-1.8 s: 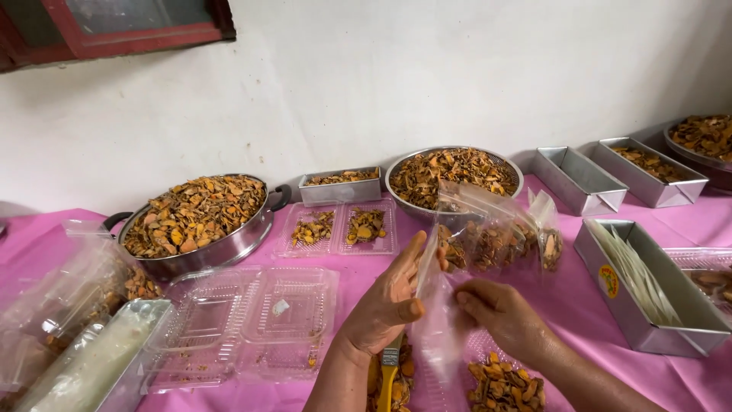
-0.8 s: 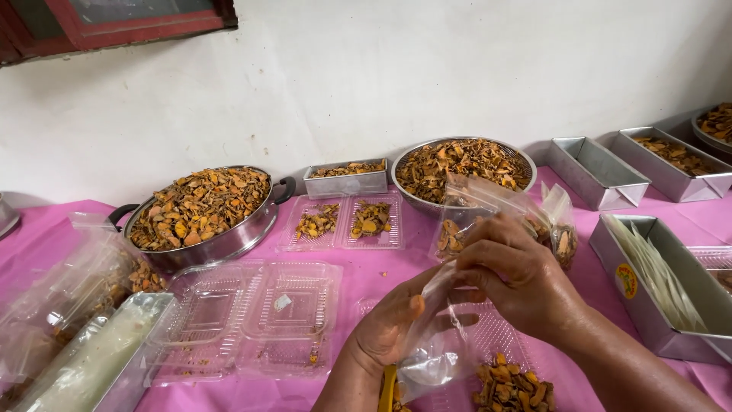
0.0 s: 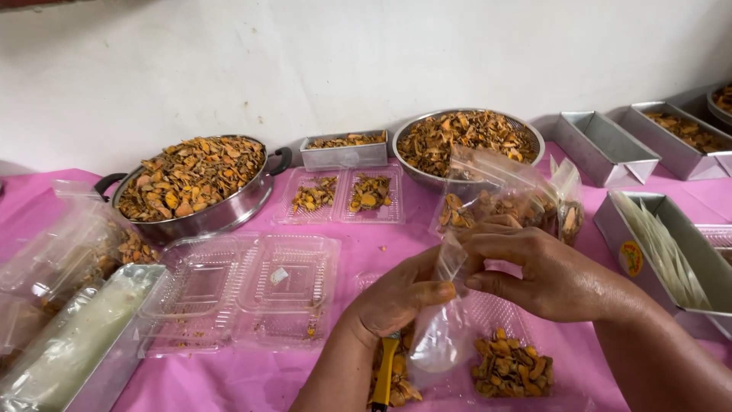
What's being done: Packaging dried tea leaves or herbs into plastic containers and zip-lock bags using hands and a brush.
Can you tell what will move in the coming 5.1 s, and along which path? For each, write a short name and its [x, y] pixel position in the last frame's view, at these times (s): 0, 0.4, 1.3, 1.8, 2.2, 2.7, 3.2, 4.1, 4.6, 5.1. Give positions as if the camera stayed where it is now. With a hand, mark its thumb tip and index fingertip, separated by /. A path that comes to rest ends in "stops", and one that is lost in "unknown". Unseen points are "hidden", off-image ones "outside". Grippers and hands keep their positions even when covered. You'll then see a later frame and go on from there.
small clear zip-lock bag: [444, 311] [447, 278] [444, 276] [449, 274] [460, 293] [458, 285] [473, 280] [462, 260] [411, 277] [414, 273]
left hand: [454, 291]/[479, 241] [458, 313]/[453, 226] [455, 331]/[442, 234] [436, 308]/[438, 228] [426, 306]/[455, 254] [431, 310]/[458, 247] [453, 318]/[472, 243] [490, 304]/[448, 224] [388, 248]/[418, 229] [360, 249]/[401, 204]
right hand: [463, 284]/[467, 287] [475, 319]/[459, 311] [473, 323]/[440, 307] [493, 297]/[468, 273] [509, 373]/[473, 353] [515, 322]/[501, 299] [495, 288]/[500, 269] [513, 248]/[500, 233] [501, 374]/[480, 330] [483, 310]/[486, 292]

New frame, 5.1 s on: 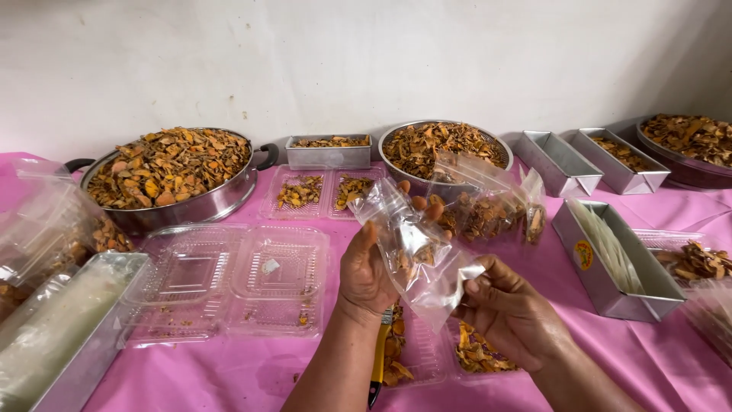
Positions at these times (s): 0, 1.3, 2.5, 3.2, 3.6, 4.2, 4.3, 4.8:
small clear zip-lock bag: [416, 252] [424, 256] [448, 263] [442, 235] [431, 229] [446, 249] [450, 252] [456, 254]
left hand: [376, 224]/[409, 189] [406, 261]/[425, 197] [446, 298]/[446, 225] [467, 269]/[431, 196] [458, 260]/[422, 189] [446, 287]/[447, 216] [448, 287]/[449, 219] [462, 291]/[456, 218]
right hand: [471, 287]/[475, 271] [459, 252]/[459, 238] [490, 272]/[479, 256] [499, 237]/[492, 222] [482, 369]/[458, 346] [492, 317]/[483, 312] [498, 290]/[491, 280] [463, 254]/[466, 231]

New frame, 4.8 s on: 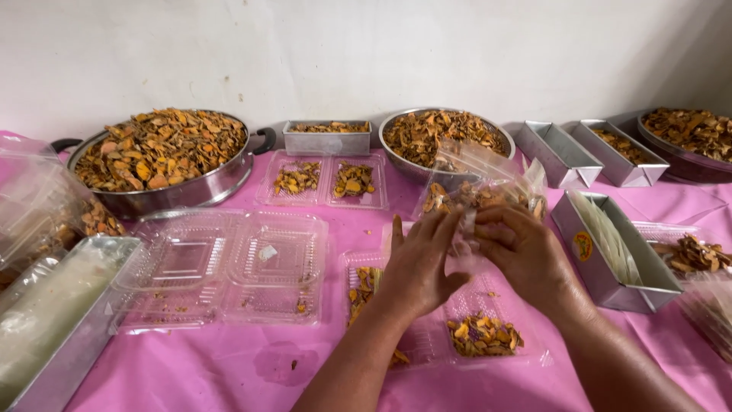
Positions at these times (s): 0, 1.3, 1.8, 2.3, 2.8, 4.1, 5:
small clear zip-lock bag: [460, 243] [446, 220] [464, 245] [459, 249] [461, 235] [461, 244] [427, 218]
left hand: [465, 280]/[461, 206] [469, 249]/[439, 183] [464, 277]/[457, 202] [471, 283]/[459, 207] [481, 265]/[455, 194] [465, 283]/[459, 206] [447, 230]/[427, 177]
right hand: [467, 243]/[470, 220] [482, 343]/[453, 337] [507, 280]/[497, 272] [474, 241]/[465, 228] [517, 213]/[503, 214] [480, 240]/[481, 214] [500, 345]/[479, 350]

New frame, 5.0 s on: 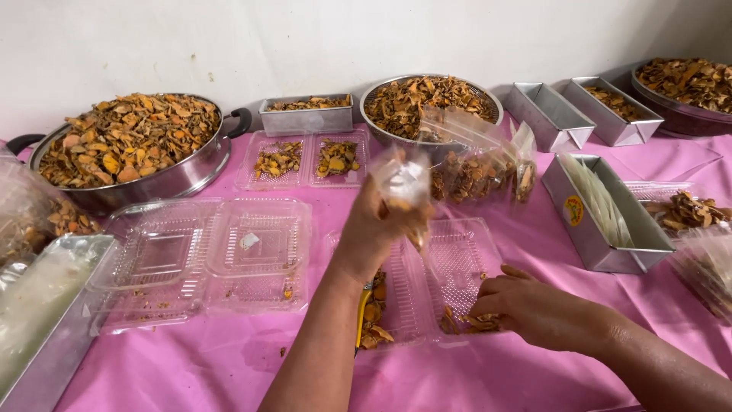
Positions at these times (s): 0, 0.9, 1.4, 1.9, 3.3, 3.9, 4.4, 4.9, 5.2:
small clear zip-lock bag: [405, 197] [447, 233] [443, 216] [439, 217] [449, 233] [439, 214] [447, 224] [448, 232] [451, 226]
portion of dried orange-brown herb slices: [474, 322] [474, 322] [474, 322] [474, 322] [474, 322] [474, 322] [472, 328] [429, 243] [426, 242]
left hand: [425, 209]/[405, 152] [465, 265]/[449, 188] [463, 254]/[435, 171] [458, 255]/[434, 175] [471, 278]/[458, 189] [462, 255]/[433, 166] [463, 264]/[442, 178] [464, 267]/[447, 187] [470, 268]/[448, 184]
right hand: [490, 320]/[470, 326] [461, 226]/[455, 220] [480, 278]/[480, 279] [447, 327]/[446, 329] [490, 238]/[473, 228] [516, 303]/[469, 292] [479, 322]/[480, 328] [468, 219]/[458, 205] [487, 207]/[475, 191]

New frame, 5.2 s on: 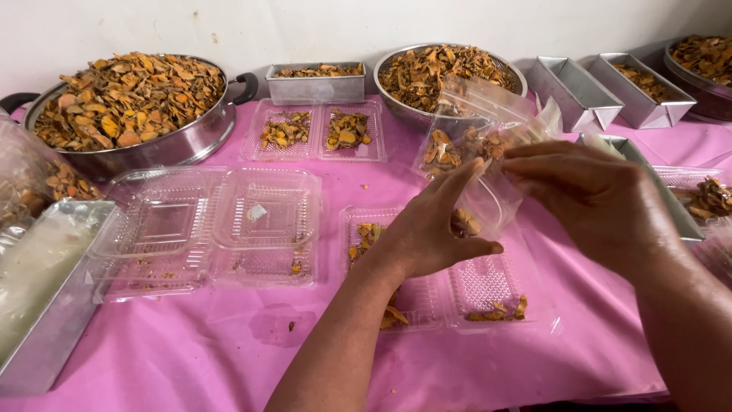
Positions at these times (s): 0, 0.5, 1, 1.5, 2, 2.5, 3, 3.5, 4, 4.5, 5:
right hand: [524, 186]/[511, 168] [503, 315]/[472, 315] [511, 286]/[509, 291] [508, 181]/[486, 177] [520, 299]/[524, 307] [484, 321]/[463, 320] [488, 317]/[492, 324] [489, 319]/[485, 320] [550, 239]/[539, 225] [537, 277]/[521, 273] [513, 317]/[515, 328]

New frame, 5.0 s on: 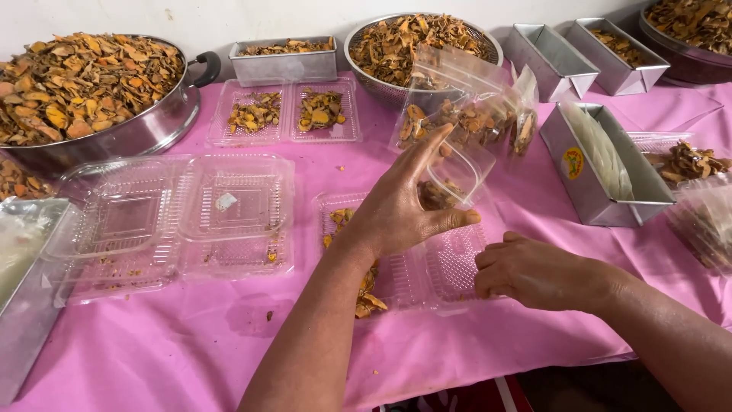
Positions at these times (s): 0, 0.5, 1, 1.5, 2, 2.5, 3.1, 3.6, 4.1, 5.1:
small clear zip-lock bag: [453, 177] [455, 177] [441, 159] [441, 171] [438, 177] [454, 172] [452, 174] [451, 177] [452, 186] [451, 201]
portion of dried orange-brown herb slices: [438, 195] [440, 197] [437, 182] [430, 185] [430, 197] [451, 189] [452, 189] [444, 190] [448, 198] [448, 210]
left hand: [473, 223]/[447, 126] [479, 222]/[449, 125] [429, 165]/[405, 110] [426, 149]/[422, 154] [432, 147]/[430, 164] [439, 148]/[437, 167] [427, 151]/[421, 167] [423, 157]/[427, 162] [447, 164]/[442, 160] [446, 174]/[445, 164]
right hand: [491, 291]/[493, 302] [488, 149]/[479, 137] [463, 143]/[456, 98] [454, 166]/[444, 160] [440, 175]/[420, 156] [463, 153]/[452, 156] [462, 156]/[467, 149] [474, 159]/[464, 138] [458, 162]/[459, 151] [454, 170]/[459, 174]

